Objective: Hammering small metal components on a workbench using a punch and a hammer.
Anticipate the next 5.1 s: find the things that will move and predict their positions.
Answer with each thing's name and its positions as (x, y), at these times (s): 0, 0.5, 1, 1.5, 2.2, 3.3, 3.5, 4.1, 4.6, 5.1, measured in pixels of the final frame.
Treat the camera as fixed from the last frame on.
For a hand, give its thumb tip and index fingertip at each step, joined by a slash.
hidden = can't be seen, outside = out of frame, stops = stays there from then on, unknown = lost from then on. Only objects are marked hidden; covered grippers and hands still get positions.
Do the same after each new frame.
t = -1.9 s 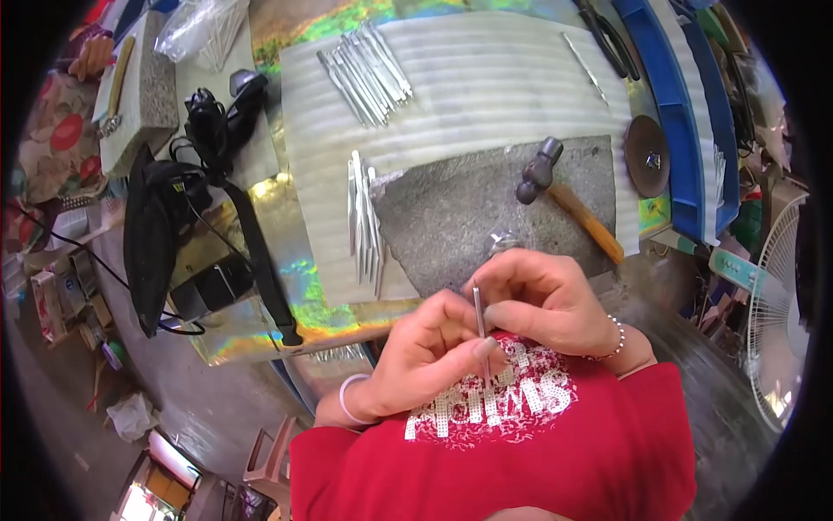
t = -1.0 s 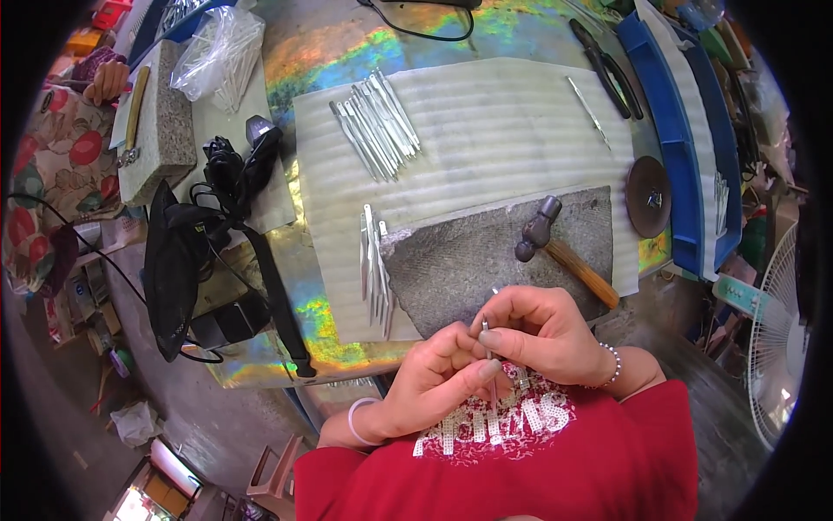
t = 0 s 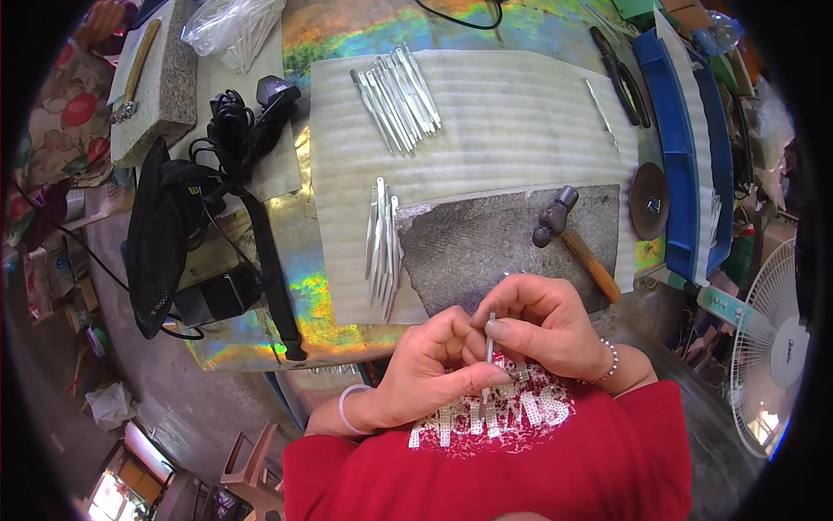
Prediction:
slim silver metal handle: (489, 354) (484, 357) (463, 368) (465, 367) (470, 360) (478, 370) (478, 373) (476, 374) (471, 369) (465, 367)
left hand: (494, 373)/(477, 353) (490, 369)/(473, 358) (466, 375)/(460, 368) (462, 374)/(466, 342) (461, 373)/(464, 307) (470, 381)/(471, 311) (471, 385)/(474, 316) (480, 389)/(471, 324) (466, 378)/(469, 320) (462, 372)/(470, 312)
right hand: (494, 326)/(481, 318) (484, 336)/(477, 327) (463, 346)/(450, 336) (467, 337)/(453, 324) (478, 333)/(461, 309) (491, 341)/(472, 316) (489, 344)/(472, 321) (484, 348)/(469, 325) (478, 341)/(467, 319) (475, 337)/(466, 314)

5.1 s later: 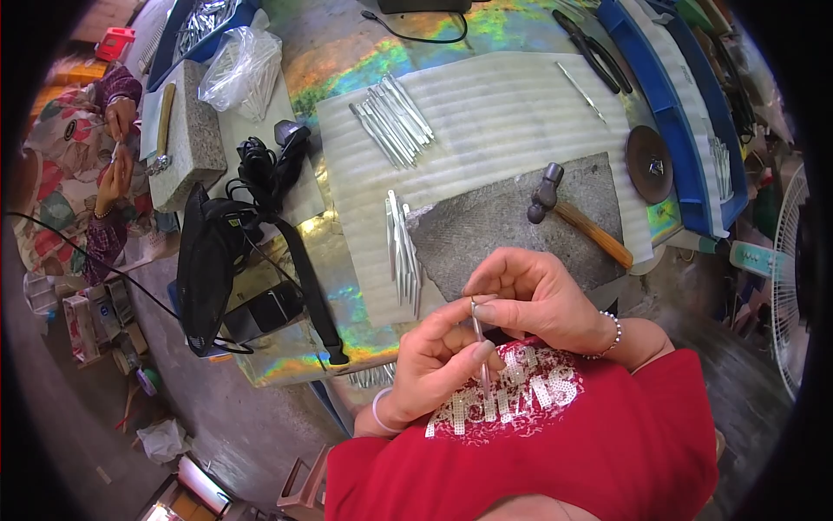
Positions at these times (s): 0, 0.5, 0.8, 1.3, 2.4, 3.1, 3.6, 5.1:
ball-peen hammer with wooden handle: (575, 216) (575, 216) (575, 216) (575, 216) (575, 216) (575, 216) (575, 216) (661, 209)
slim silver metal handle: (480, 341) (475, 339) (475, 337) (472, 339) (519, 349) (490, 357) (415, 97) hidden
left hand: (480, 349)/(480, 292) (473, 345)/(479, 293) (474, 341)/(479, 292) (473, 339)/(473, 287) (517, 344)/(531, 333) (499, 346)/(493, 250) (383, 283)/(365, 257) (342, 266)/(335, 262)
right hand: (482, 310)/(472, 291) (478, 311)/(469, 290) (516, 300)/(506, 276) (498, 357)/(483, 351) (523, 309)/(520, 303) (512, 337)/(513, 322) (429, 110)/(434, 97) (657, 223)/(659, 216)

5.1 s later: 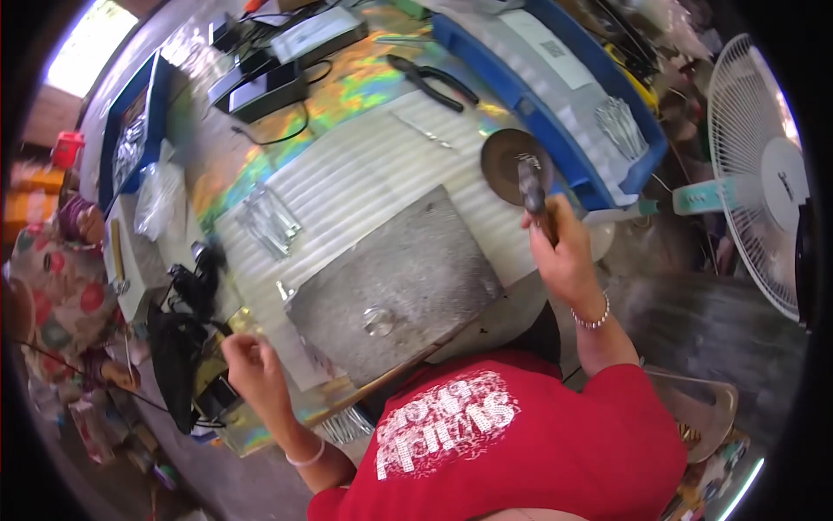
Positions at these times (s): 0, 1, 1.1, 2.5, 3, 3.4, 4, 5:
ball-peen hammer with wooden handle: (538, 211) (514, 150) (515, 150) (404, 317) (429, 288) (415, 290) stops
slim silver metal handle: (239, 341) (319, 347) (317, 349) (330, 348) (318, 343) (328, 341) (347, 345) (345, 350)
left hand: (261, 344)/(254, 342) (339, 341)/(336, 335) (338, 341)/(336, 337) (360, 353)/(364, 342) (342, 342)/(343, 334) (362, 334)/(361, 329) (376, 333)/(376, 327) (375, 331)/(374, 325)
right hand: (536, 227)/(536, 219) (526, 162)/(530, 155) (525, 162)/(529, 154) (398, 353)/(389, 343) (417, 314)/(410, 292) (414, 310)/(402, 295) stops

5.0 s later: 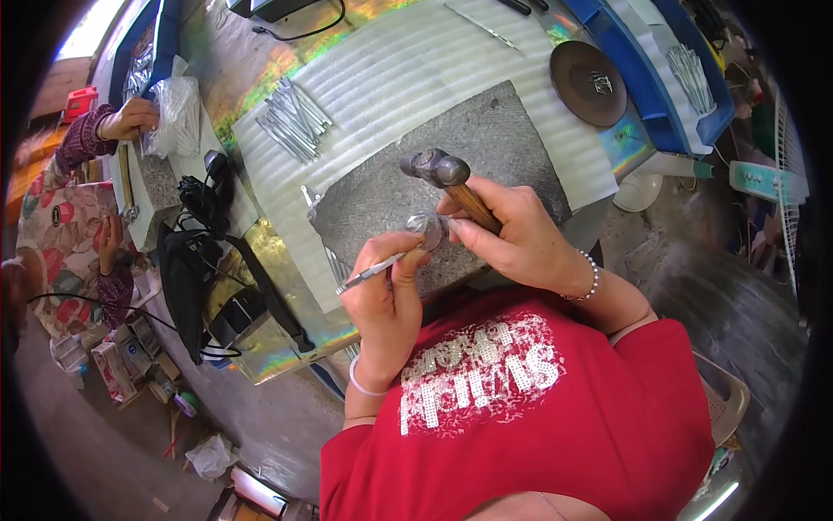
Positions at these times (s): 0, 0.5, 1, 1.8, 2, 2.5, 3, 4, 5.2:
ball-peen hammer with wooden handle: (466, 199) (465, 199) (484, 257) (504, 311) (499, 334) (475, 334) (524, 349) (463, 175) (458, 175)
slim silver metal handle: (376, 270) (368, 257) (440, 283) (451, 253) (450, 252) (440, 251) (445, 250) (308, 256) (415, 275)
slim silver metal handle with fitted tip: (483, 27) (483, 27) (483, 27) (483, 27) (483, 27) (483, 27) (483, 27) (483, 27) (436, 289)
left hand: (413, 248)/(413, 241) (407, 243)/(409, 238) (423, 271)/(429, 248) (429, 255)/(432, 250) (426, 254)/(431, 248) (430, 248)/(434, 245) (430, 248)/(432, 245) (331, 258)/(348, 247) (416, 296)/(414, 277)
right hand: (461, 228)/(452, 210) (461, 222)/(451, 204) (466, 304)/(458, 266) (546, 318)/(512, 280) (550, 329)/(504, 302) (544, 336)/(499, 306) (575, 361)/(547, 324) (508, 172)/(483, 136) (434, 287)/(418, 271)

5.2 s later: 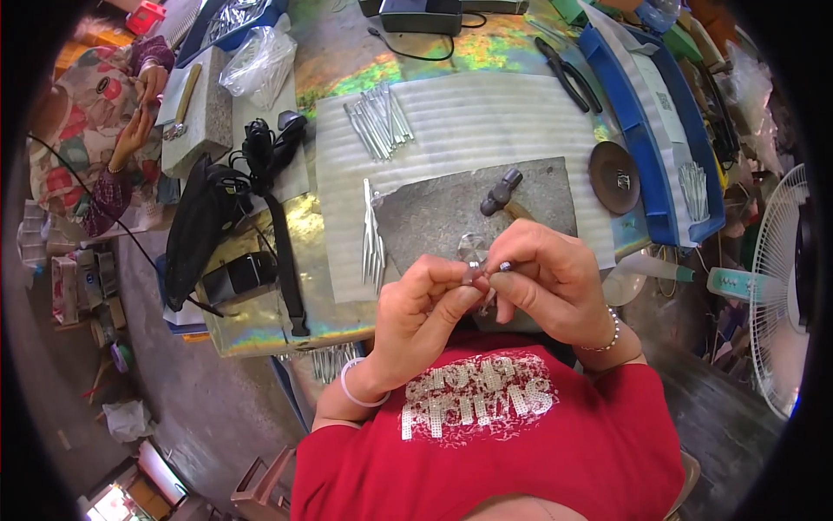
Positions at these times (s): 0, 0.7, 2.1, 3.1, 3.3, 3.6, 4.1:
slim silver metal handle: (472, 272) (479, 281) (472, 310) (499, 305) (498, 309) (491, 299) (482, 303)
slim silver metal handle with fitted tip: (498, 280) (486, 280) (469, 320) (495, 306) (493, 311) (488, 302) (476, 307)
left hand: (468, 290)/(471, 274) (468, 299)/(464, 291) (488, 289)/(475, 294) (509, 273)/(498, 284) (506, 277)/(495, 289) (482, 297)/(495, 325) (463, 309)/(487, 339)
right hand: (500, 276)/(492, 261) (479, 297)/(483, 280) (483, 246)/(491, 261) (509, 232)/(513, 252) (509, 238)/(514, 258) (513, 231)/(513, 248) (506, 237)/(505, 254)

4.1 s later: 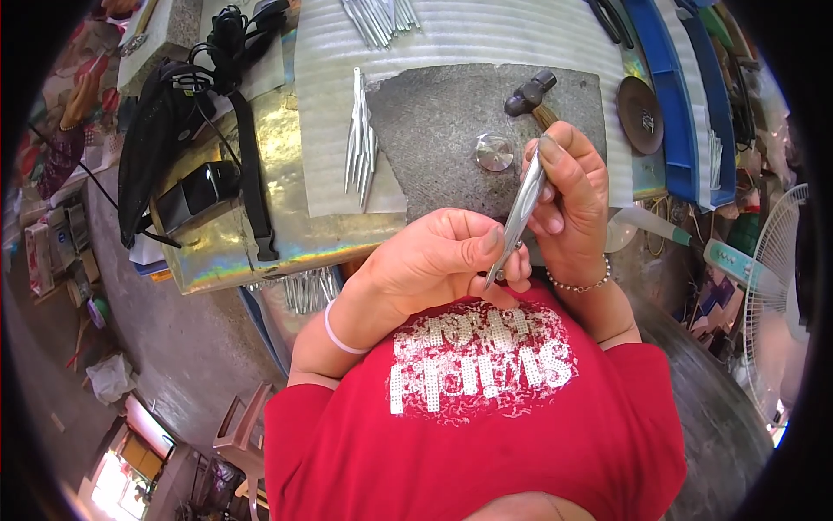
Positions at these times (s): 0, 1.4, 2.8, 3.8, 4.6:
ball-peen hammer with wooden handle: (545, 119) (545, 119) (545, 119) (577, 159) (633, 187)
slim silver metal handle: (513, 219) (502, 211) (415, 166) (439, 141) (505, 179)
slim silver metal handle with fitted tip: (522, 219) (512, 210) (577, 22) stops
left hand: (490, 224)/(513, 267) (492, 222)/(504, 251) (441, 174)/(442, 160) (473, 150)/(475, 151) (486, 177)/(508, 165)
right hand: (550, 140)/(545, 161) (522, 140)/(534, 163) (581, 49)/(584, 40) (573, 194)/(577, 163) (612, 242)/(629, 177)

